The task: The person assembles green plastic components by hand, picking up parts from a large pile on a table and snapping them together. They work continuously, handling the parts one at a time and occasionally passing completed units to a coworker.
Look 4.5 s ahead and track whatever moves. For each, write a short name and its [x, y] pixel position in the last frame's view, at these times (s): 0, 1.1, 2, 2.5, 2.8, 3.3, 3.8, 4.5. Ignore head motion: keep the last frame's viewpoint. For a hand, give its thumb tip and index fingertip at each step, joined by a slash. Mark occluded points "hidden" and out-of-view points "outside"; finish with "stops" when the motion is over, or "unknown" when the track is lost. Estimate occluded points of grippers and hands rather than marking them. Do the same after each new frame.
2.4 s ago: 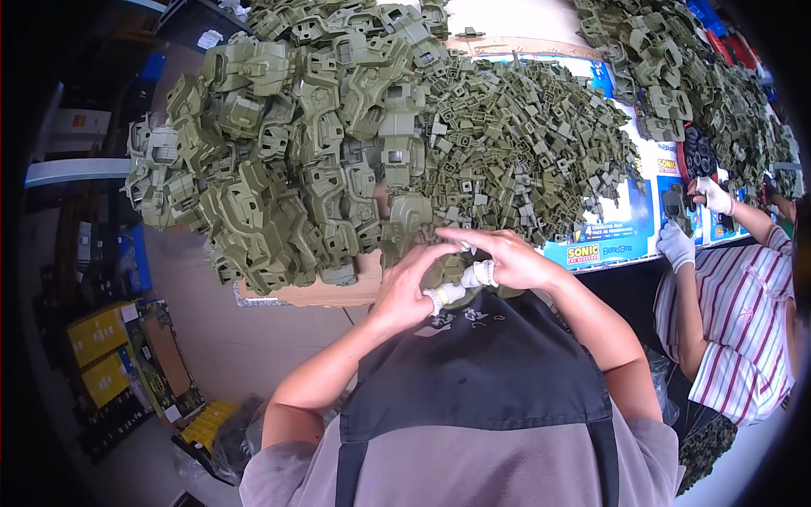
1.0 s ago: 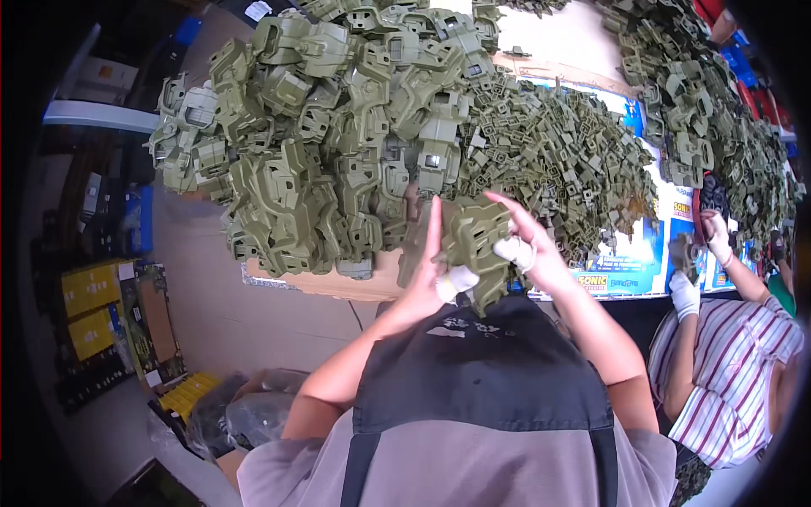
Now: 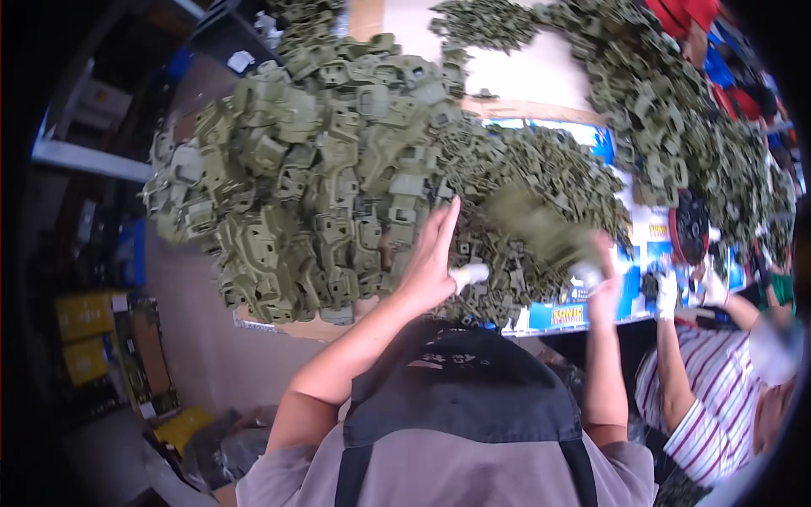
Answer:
green plastic toy vehicle body: hidden [432, 273] [427, 304] [427, 314] [434, 315] [412, 285] [434, 321] [414, 298]
left hand: [482, 274]/[454, 201] [434, 316]/[387, 257] [417, 285]/[425, 265] [446, 314]/[453, 284] [448, 330]/[458, 291] [401, 254]/[423, 252] [438, 286]/[451, 289] [400, 269]/[424, 272]
right hand: [582, 267]/[593, 239] [465, 314]/[462, 260] [486, 293]/[483, 274] [490, 308]/[474, 288] [490, 315]/[472, 298] [524, 251]/[530, 240] [473, 356]/[462, 340] [471, 328]/[464, 289]

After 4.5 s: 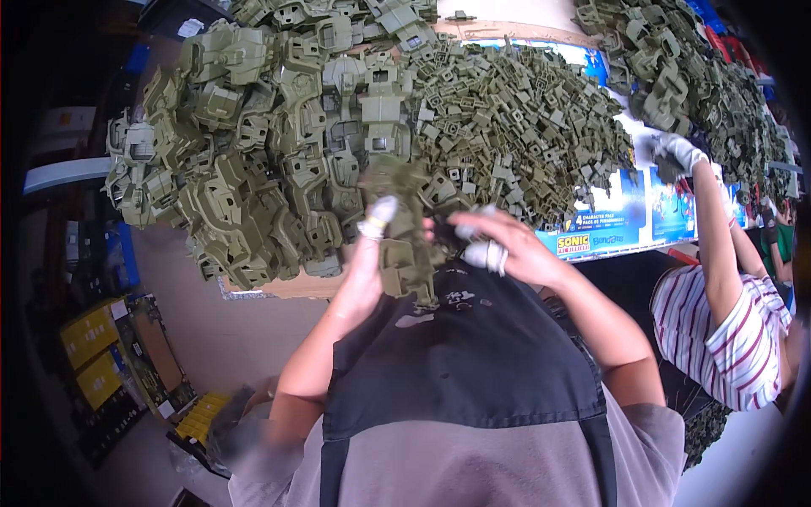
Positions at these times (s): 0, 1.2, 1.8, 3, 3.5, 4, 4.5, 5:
green plastic toy vehicle body: [400, 234] [439, 209] [445, 279] [462, 213] [473, 247] [496, 228] [576, 140] [626, 80]
green plastic toy vehicle body: [233, 53] [233, 53] [233, 53] [233, 53] [233, 53] [233, 53] [233, 53] outside
left hand: [381, 203]/[410, 205] [446, 233]/[373, 149] [444, 284]/[472, 244] [430, 255]/[367, 158] [447, 287]/[455, 210] [462, 252]/[442, 181] [315, 123]/[280, 69] [223, 15]/outside
right hand: [470, 263]/[458, 218] [484, 243]/[490, 190] [497, 285]/[473, 253] [475, 212]/[478, 146] [494, 261]/[491, 193] [534, 251]/[543, 202] [679, 112]/[681, 108] [616, 117]/[616, 88]

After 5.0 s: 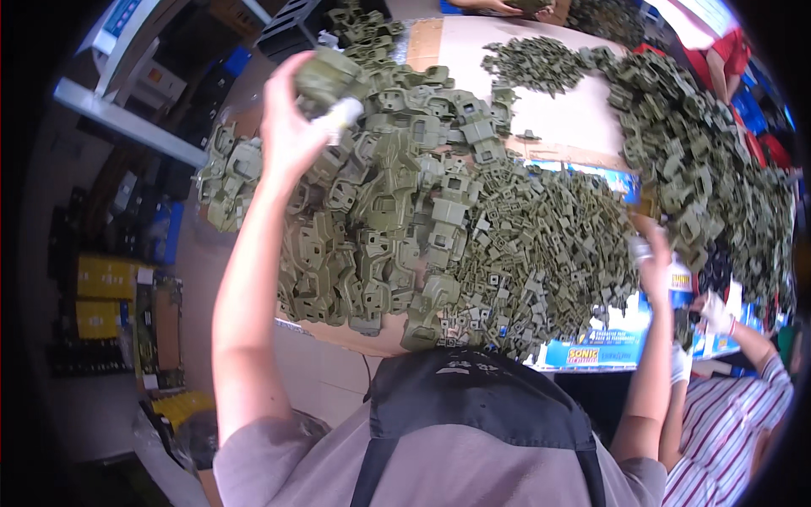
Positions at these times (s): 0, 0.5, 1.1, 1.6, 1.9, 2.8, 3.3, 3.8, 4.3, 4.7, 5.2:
green plastic toy vehicle body: [329, 84] [478, 296] [437, 308] [440, 324] [451, 333] [455, 341] [439, 318] [452, 350] [447, 361] [428, 297] [451, 301]
green plastic half shell: hidden hidden [487, 298] [487, 298] [487, 298] [487, 298] [487, 298] [487, 298] [487, 298] [487, 285] [462, 290]
left hand: [345, 109]/[317, 56] [470, 335]/[440, 259] [411, 297]/[413, 252] [449, 315]/[455, 287] [463, 337]/[474, 303] [461, 361]/[476, 316] [436, 296]/[456, 297] [466, 315]/[473, 317] [464, 325]/[467, 319] [420, 283]/[426, 268] [456, 305]/[431, 267]
right hand: [635, 244]/[638, 217] [483, 338]/[502, 287] [524, 243]/[538, 238] [496, 313]/[497, 297] [504, 327]/[493, 310] [508, 339]/[490, 319] [545, 266]/[550, 261] [493, 377]/[473, 366] [488, 384]/[463, 374] [504, 325]/[510, 288] [477, 341]/[490, 297]

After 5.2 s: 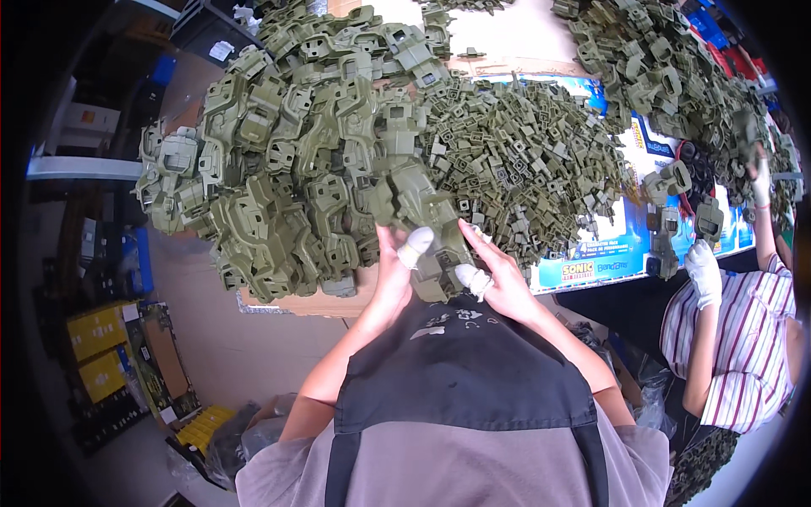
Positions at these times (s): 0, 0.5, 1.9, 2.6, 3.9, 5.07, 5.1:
green plastic toy vehicle body: [421, 234] [402, 232] [438, 277] [473, 238] hidden hidden hidden
green plastic toy vehicle body: hidden hidden hidden hidden hidden [434, 246] [414, 250]
green plastic half shell: [428, 215] [406, 233] hidden hidden hidden hidden hidden
left hand: [428, 238]/[393, 204] [403, 233]/[383, 211] [432, 303]/[430, 251] [442, 278]/[388, 196] [405, 235]/[377, 185] [424, 289]/[388, 234] [416, 292]/[385, 237]
right hand: [459, 273]/[463, 220] [472, 264]/[469, 218] [451, 308]/[450, 247] [487, 239]/[492, 178] [640, 125]/[644, 115] [473, 276]/[473, 213] [479, 278]/[476, 215]

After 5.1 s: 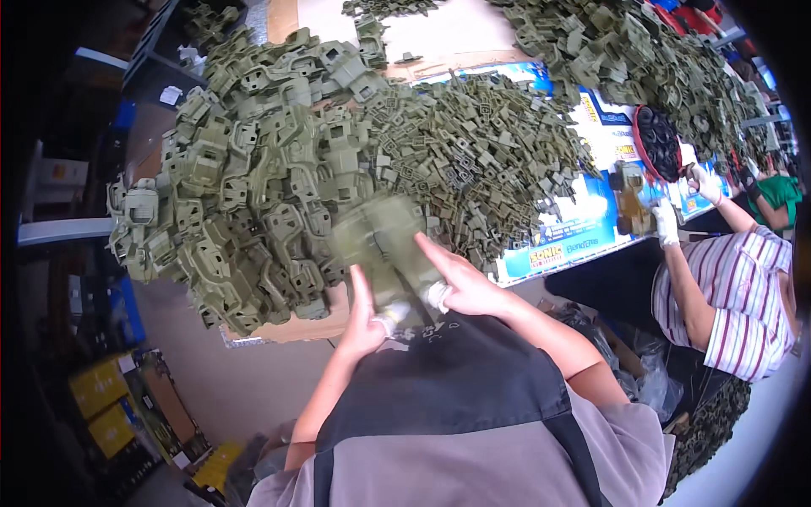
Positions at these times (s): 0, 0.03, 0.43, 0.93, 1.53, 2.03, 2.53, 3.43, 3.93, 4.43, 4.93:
green plastic toy vehicle body: [388, 257] [369, 264] [332, 271] [378, 277] [384, 288] [391, 295] [362, 283] [399, 306] [360, 255] [385, 243] [378, 246]
green plastic half shell: [423, 248] [423, 248] [425, 227] [425, 227] [425, 227] [425, 227] [425, 227] [428, 221] [429, 217] [421, 216] [384, 243]
left hand: [386, 301]/[342, 253] [380, 305]/[340, 256] [292, 270]/[340, 241] [387, 263]/[386, 234] [402, 281]/[406, 247] [413, 308]/[411, 255] [342, 258]/[365, 251] [403, 267]/[406, 264] [350, 244]/[343, 226] [391, 242]/[369, 212] [395, 256]/[362, 228]
right hand: [432, 281]/[421, 218] [438, 281]/[425, 220] [443, 198]/[432, 182] [432, 253]/[417, 235] [449, 262]/[424, 245] [460, 273]/[421, 258] [431, 179]/[416, 166] [456, 324]/[417, 322] [454, 260]/[457, 207] [436, 266]/[460, 198] [414, 295]/[409, 229]

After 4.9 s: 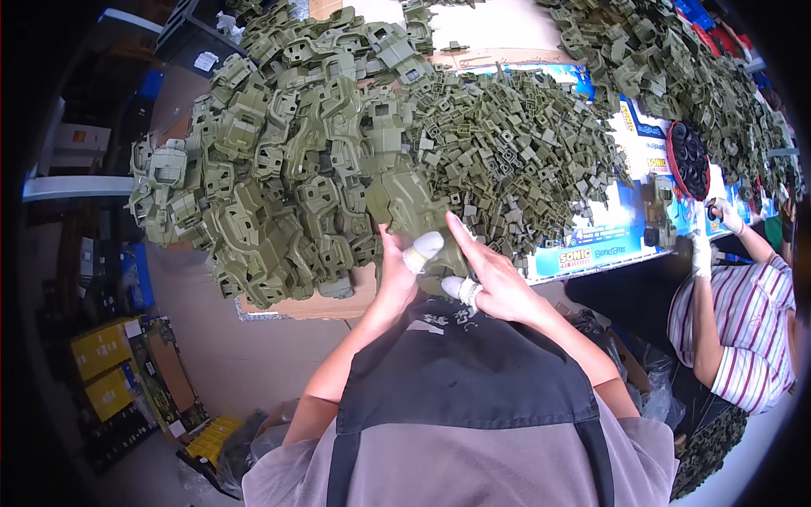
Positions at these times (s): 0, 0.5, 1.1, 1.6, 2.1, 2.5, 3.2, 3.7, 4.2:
green plastic toy vehicle body: [418, 228] [449, 224] [452, 286] [453, 273] [445, 279] [460, 245] [495, 245] [504, 285] [654, 153]
left hand: [433, 240]/[401, 209] [410, 234]/[322, 192] [442, 299]/[473, 256] [428, 296]/[423, 242] [437, 297]/[433, 250] [405, 246]/[387, 207] [422, 265]/[375, 179] [442, 304]/[435, 237] [432, 240]/[431, 208]
right hand: [450, 281]/[453, 213] [488, 253]/[495, 210] [479, 296]/[473, 264] [499, 263]/[503, 217] [454, 283]/[428, 238] [462, 258]/[477, 184] [514, 267]/[521, 218] [517, 296]/[519, 252] [649, 163]/[653, 176]

